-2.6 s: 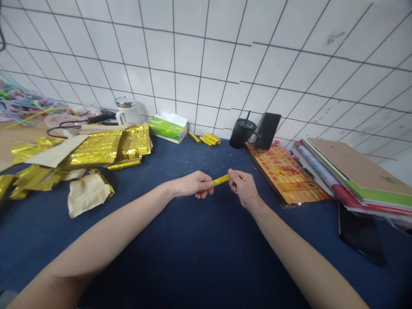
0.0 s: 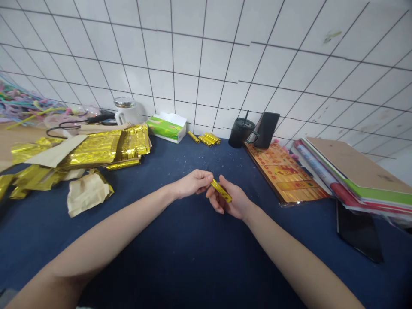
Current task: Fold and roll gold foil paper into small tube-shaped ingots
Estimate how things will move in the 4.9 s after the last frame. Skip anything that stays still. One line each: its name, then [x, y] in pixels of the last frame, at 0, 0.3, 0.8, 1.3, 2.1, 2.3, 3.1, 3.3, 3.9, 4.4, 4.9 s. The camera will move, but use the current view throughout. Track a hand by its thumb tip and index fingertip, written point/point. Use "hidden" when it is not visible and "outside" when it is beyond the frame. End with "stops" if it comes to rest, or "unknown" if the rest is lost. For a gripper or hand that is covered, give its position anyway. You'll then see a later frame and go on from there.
folded gold foil strip: [221, 191] [222, 193] [217, 198] [205, 178] [214, 191] [214, 186] [208, 180] [208, 180] [204, 172] [212, 187] [215, 194]
left hand: [216, 176]/[205, 186] [216, 179]/[208, 187] [215, 182]/[205, 192] [203, 168]/[194, 178] [211, 180]/[208, 186] [212, 179]/[207, 185] [212, 175]/[203, 183] [211, 170]/[202, 183] [201, 157]/[192, 172] [213, 172]/[202, 184] [217, 176]/[207, 191]
right hand: [220, 175]/[209, 196] [214, 183]/[216, 194] [209, 186]/[211, 199] [212, 185]/[213, 197] [209, 185]/[210, 198] [210, 185]/[212, 198] [212, 182]/[213, 197] [212, 182]/[213, 197] [209, 186]/[213, 201] stops

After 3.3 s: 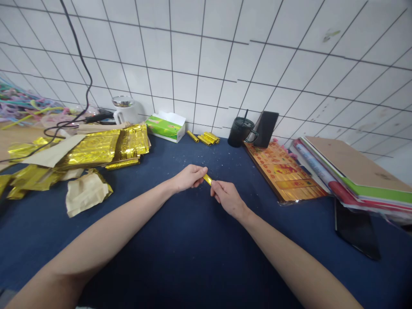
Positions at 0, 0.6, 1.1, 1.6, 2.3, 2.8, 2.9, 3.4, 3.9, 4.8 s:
folded gold foil strip: [208, 179] [204, 171] [212, 186] [215, 193] [207, 176] [205, 174] [205, 175] [206, 175] [208, 175] [209, 179]
left hand: [211, 169]/[201, 182] [200, 156]/[191, 171] [213, 171]/[202, 184] [216, 175]/[207, 190] [207, 161]/[194, 174] [218, 175]/[204, 182] [213, 171]/[199, 177] [206, 163]/[194, 171] [207, 165]/[196, 173] [210, 166]/[199, 176]

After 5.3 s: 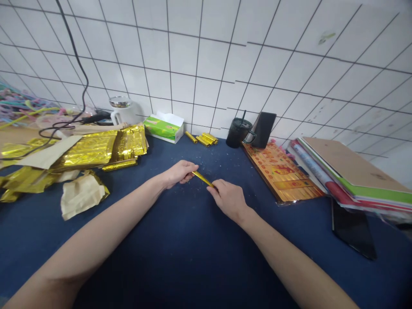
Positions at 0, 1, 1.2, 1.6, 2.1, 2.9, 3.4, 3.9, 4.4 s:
folded gold foil strip: [203, 179] [204, 180] [204, 184] [208, 188] [203, 177] [209, 176] [220, 182] stops
left hand: [200, 166]/[191, 175] [201, 172]/[194, 178] [203, 179]/[199, 182] [211, 178]/[202, 188] [199, 164]/[190, 173] [206, 173]/[201, 180] [218, 193]/[216, 198] [218, 196]/[213, 198] [216, 191]/[216, 192]
right hand: [210, 187]/[213, 192] [210, 188]/[213, 193] [206, 188]/[209, 194] [207, 186]/[209, 198] [208, 186]/[211, 201] [217, 177]/[217, 186] [210, 182]/[217, 193] [225, 169]/[224, 186] [223, 170]/[222, 186]

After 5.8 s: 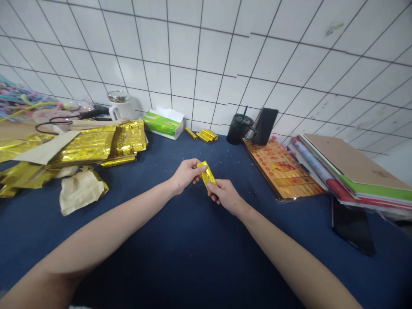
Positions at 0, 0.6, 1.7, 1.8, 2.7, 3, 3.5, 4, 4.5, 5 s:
folded gold foil strip: [207, 175] [207, 175] [203, 178] [202, 178] [207, 171] [207, 172] [206, 176] [212, 193] [205, 180] [205, 175]
left hand: [210, 169]/[204, 172] [210, 170]/[203, 170] [204, 167]/[200, 170] [202, 165]/[199, 168] [215, 175]/[210, 183] [211, 172]/[207, 175] [208, 165]/[205, 172] [211, 176]/[206, 182] [205, 165]/[199, 172] [207, 162]/[203, 173]
right hand: [206, 184]/[209, 195] [207, 183]/[210, 195] [207, 182]/[208, 196] [206, 183]/[208, 197] [210, 179]/[210, 188] [210, 180]/[210, 189] [209, 182]/[210, 191] [207, 183]/[210, 195] [209, 180]/[212, 194] [212, 182]/[216, 187]

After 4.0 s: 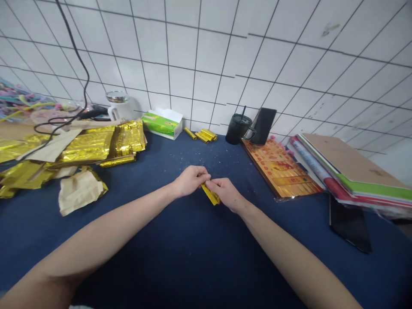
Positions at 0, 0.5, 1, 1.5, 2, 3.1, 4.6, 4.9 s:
folded gold foil strip: [210, 192] [204, 179] [204, 175] [207, 176] [207, 175] [208, 175] [205, 173] [217, 181]
left hand: [210, 176]/[205, 181] [204, 165]/[198, 172] [205, 162]/[202, 173] [205, 169]/[201, 172] [206, 174]/[205, 173] [209, 176]/[207, 175] [205, 162]/[200, 171] [215, 187]/[207, 193]
right hand: [205, 183]/[209, 195] [207, 179]/[211, 193] [211, 181]/[215, 187] [210, 182]/[210, 177] [213, 180]/[209, 176] [212, 179]/[213, 183] [213, 177]/[212, 187] [224, 167]/[223, 177]

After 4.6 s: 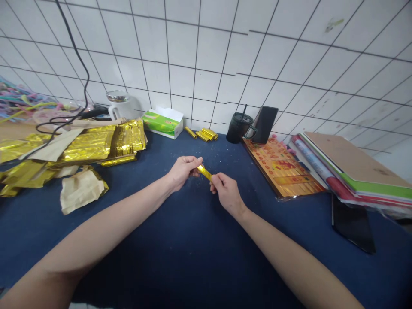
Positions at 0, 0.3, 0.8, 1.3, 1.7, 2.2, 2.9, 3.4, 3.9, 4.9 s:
folded gold foil strip: [205, 173] [217, 180] [223, 176] [220, 181] [220, 179] [207, 175] [204, 173] [206, 174] [207, 170] [207, 176]
left hand: [206, 161]/[201, 170] [215, 186]/[208, 192] [217, 188]/[220, 193] [218, 188]/[210, 192] [218, 186]/[213, 190] [206, 165]/[203, 170] [212, 175]/[207, 173] [204, 161]/[208, 172] [209, 169]/[209, 168] [207, 168]/[202, 177]
right hand: [214, 176]/[212, 186] [225, 166]/[223, 176] [210, 177]/[215, 190] [222, 167]/[223, 181] [228, 165]/[223, 181] [211, 180]/[213, 191] [212, 178]/[211, 186] [211, 179]/[213, 189] [214, 174]/[213, 184] [209, 179]/[209, 191]

